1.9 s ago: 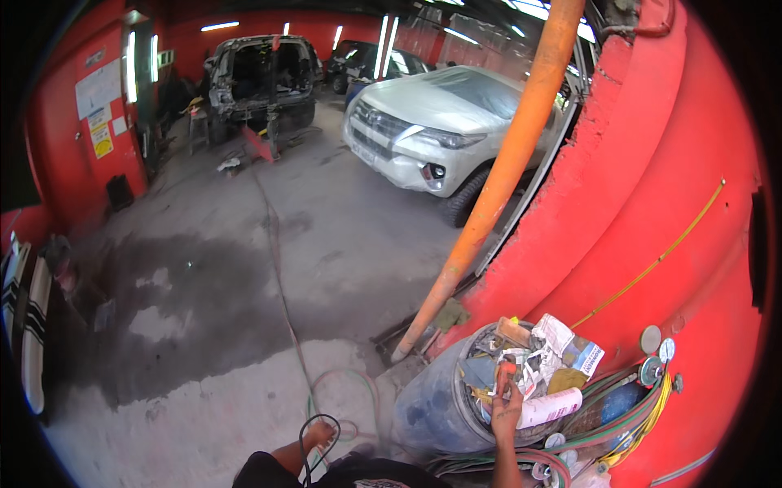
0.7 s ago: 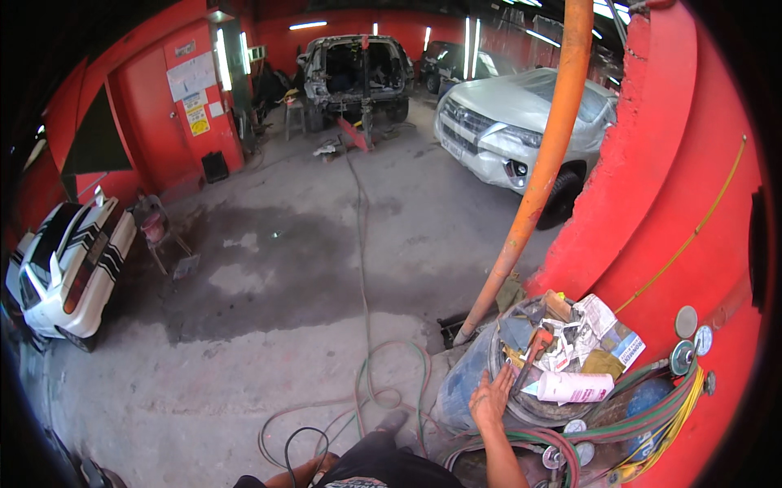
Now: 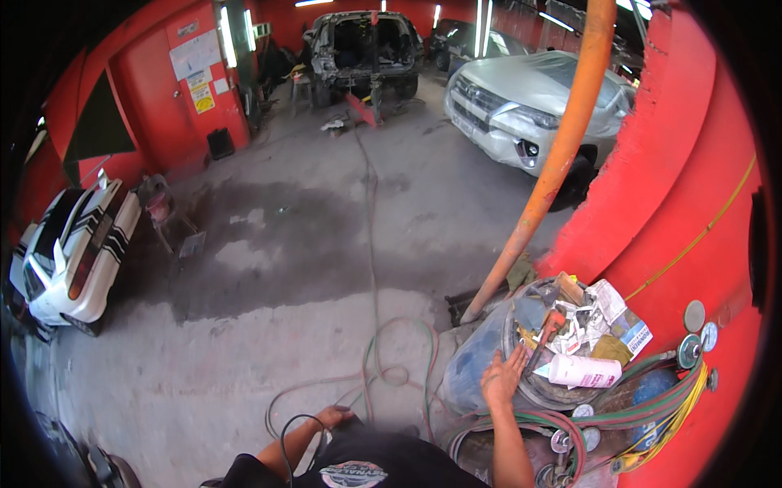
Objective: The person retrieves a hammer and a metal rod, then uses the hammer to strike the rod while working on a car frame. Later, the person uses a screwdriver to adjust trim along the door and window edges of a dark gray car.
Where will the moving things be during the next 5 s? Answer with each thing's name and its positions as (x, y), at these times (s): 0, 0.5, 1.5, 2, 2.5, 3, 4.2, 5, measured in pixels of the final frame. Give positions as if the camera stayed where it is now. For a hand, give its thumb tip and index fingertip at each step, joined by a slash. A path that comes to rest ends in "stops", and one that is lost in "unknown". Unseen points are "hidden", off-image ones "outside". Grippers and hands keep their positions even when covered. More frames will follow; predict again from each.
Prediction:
left hand: (354, 412)/(352, 410) (338, 418)/(339, 425) (315, 417)/(319, 417) (303, 418)/(308, 419) (292, 420)/(296, 422) (274, 432)/(276, 429) (242, 357)/(246, 358) (224, 325)/(228, 327)
right hand: (491, 369)/(503, 350) (509, 365)/(518, 351) (388, 369)/(391, 363) (376, 345)/(377, 341) (338, 357)/(341, 353) (312, 363)/(313, 361) (329, 327)/(327, 326) (290, 342)/(294, 342)

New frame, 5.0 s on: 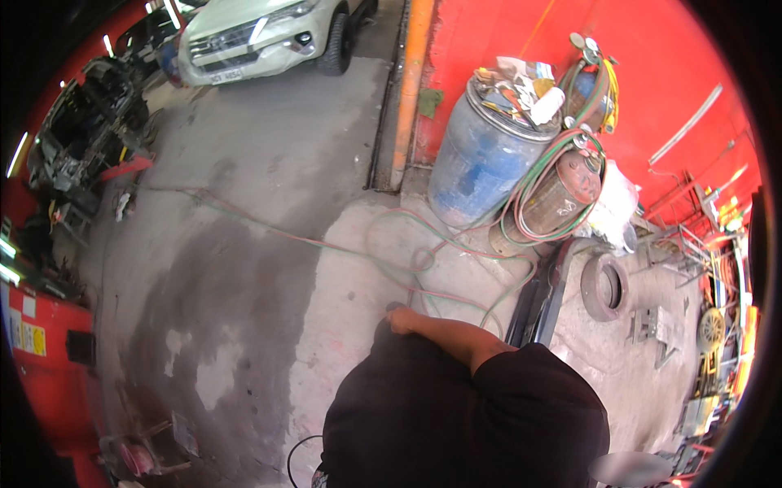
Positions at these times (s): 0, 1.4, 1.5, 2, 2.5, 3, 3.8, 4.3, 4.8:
left hand: (336, 413)/(336, 410) (257, 288)/(260, 287) (246, 279)/(249, 279) (171, 186)/(174, 189) (176, 187)/(178, 192) (156, 161)/(156, 163) (151, 125)/(153, 127) (146, 120)/(147, 122) (141, 115)/(142, 116)
right hand: (394, 326)/(392, 324) (268, 188)/(266, 191) (263, 188)/(262, 190) (261, 184)/(265, 186) (193, 114)/(194, 116) (202, 125)/(205, 127) (180, 95)/(181, 97) (175, 100)/(176, 102) (159, 95)/(159, 97)

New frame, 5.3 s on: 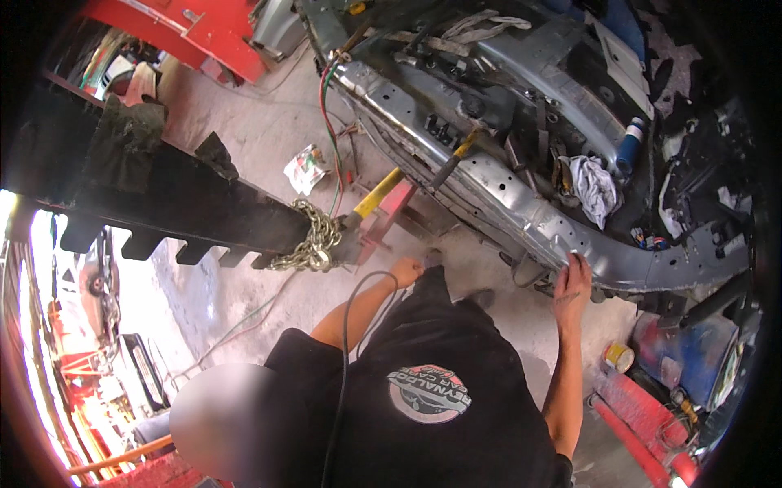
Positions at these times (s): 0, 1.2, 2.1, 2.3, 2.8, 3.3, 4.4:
left hand: (423, 272)/(422, 271) (351, 373)/(352, 373) (255, 312)/(260, 310) (228, 275)/(233, 275) (224, 207)/(229, 207) (236, 146)/(241, 147) (287, 110)/(291, 111)
right hand: (565, 271)/(569, 255) (414, 310)/(414, 305) (289, 253)/(293, 252) (270, 218)/(274, 216) (302, 225)/(307, 226) (271, 201)/(278, 200) (264, 165)/(270, 175)

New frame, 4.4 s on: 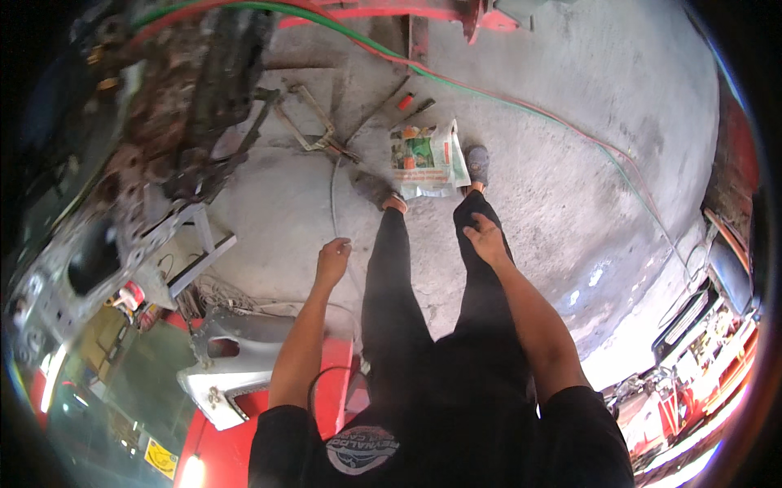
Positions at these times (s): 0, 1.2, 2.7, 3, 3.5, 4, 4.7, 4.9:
folded newspaper: (428, 159) (421, 157) (272, 99) (272, 99) (272, 99) hidden hidden hidden
small red lighter: (406, 101) (406, 101) (406, 101) (403, 103) (425, 186) (470, 244) hidden hidden
black and yellow screwdriver: (419, 110) (419, 110) (419, 110) (400, 115) (429, 187) (488, 235) (627, 209) (646, 184)
left hand: (351, 247)/(350, 240) (338, 155)/(337, 158) (349, 154)/(344, 151) (396, 200)/(396, 194) (408, 229)/(408, 225) (465, 236)/(465, 229) unknown
right hand: (467, 227)/(477, 210) (454, 168)/(457, 156) (431, 112)/(428, 107) (414, 110)/(411, 104) (422, 193)/(431, 195) (495, 253)/(493, 242) (618, 222)/(617, 217) (638, 205)/(633, 196)

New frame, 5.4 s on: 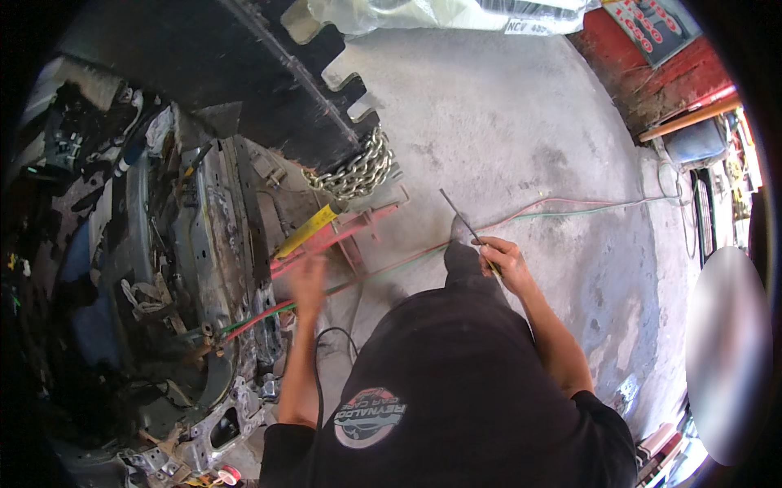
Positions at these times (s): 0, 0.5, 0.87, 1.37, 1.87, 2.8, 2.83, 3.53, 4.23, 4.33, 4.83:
black and yellow screwdriver: (473, 234) (479, 141) (481, 77) (415, 15) (353, 2) (266, 69) (266, 77) (264, 111) (232, 133) (224, 132) (207, 115)
hammer with yellow and black handle: (195, 161) (195, 161) (195, 161) (195, 161) (195, 161) (195, 161) (195, 161) (195, 161) (189, 164) (188, 157) (178, 128)
small dark metal plate: hidden hidden hidden hidden hidden (161, 123) (161, 123) (172, 170) (183, 138) (189, 129) hidden
left hand: (318, 261)/(320, 255) (444, 109)/(447, 110) (436, 50)/(442, 53) (378, 8)/(381, 8) (320, 7)/(326, 6) (255, 79)/(259, 77) (252, 87)/(255, 84) (250, 121)/(249, 129) (210, 153)/(216, 154) (204, 150)/(208, 148) (200, 104)/(203, 111)
right hand: (485, 248)/(476, 245) (500, 145)/(491, 148) (498, 82)/(490, 80) (431, 23)/(425, 17) (371, 3)/outside (260, 51)/(259, 62) (253, 58)/(252, 69) (185, 168)/(179, 173) (197, 138)/(189, 145) (200, 135)/(192, 142) (173, 148)/(176, 157)

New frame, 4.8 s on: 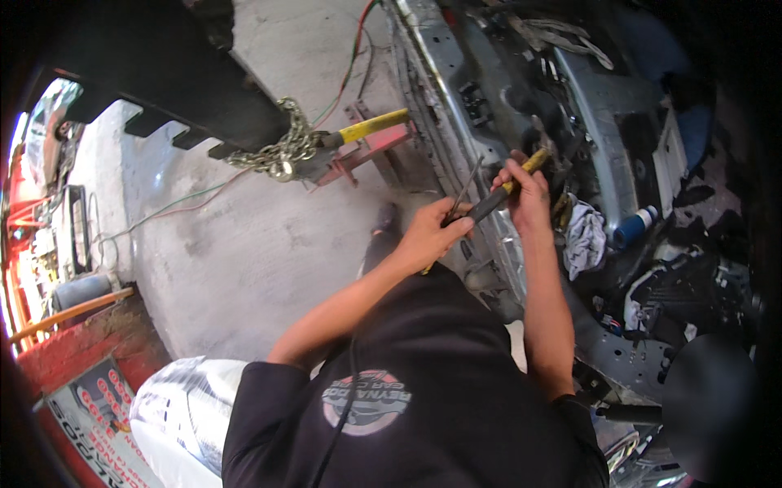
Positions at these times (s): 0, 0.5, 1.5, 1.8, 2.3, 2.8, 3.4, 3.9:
black and yellow screwdriver: (456, 205) (367, 256) (384, 323) (385, 328) (386, 334) (381, 315) (361, 337) (345, 249)
hammer with yellow and black handle: (507, 187) (499, 187) (415, 315) (422, 316) (437, 322) (435, 309) (419, 287) (389, 249)
small dark metal plate: hidden hidden hidden (403, 300) (424, 316) (419, 299) (399, 279) (377, 244)
left hand: (468, 222)/(469, 217) (365, 271)/(366, 262) (374, 336)/(377, 327) (369, 343)/(372, 343) (373, 354)/(376, 353) (374, 338)/(376, 335) (368, 350)/(370, 350) (348, 257)/(349, 254)
right hand: (513, 159)/(511, 152) (495, 196)/(506, 178) (399, 309)/(414, 299) (406, 309)/(417, 300) (423, 324)/(434, 316) (419, 307)/(428, 297) (405, 281)/(409, 274) (381, 251)/(386, 243)

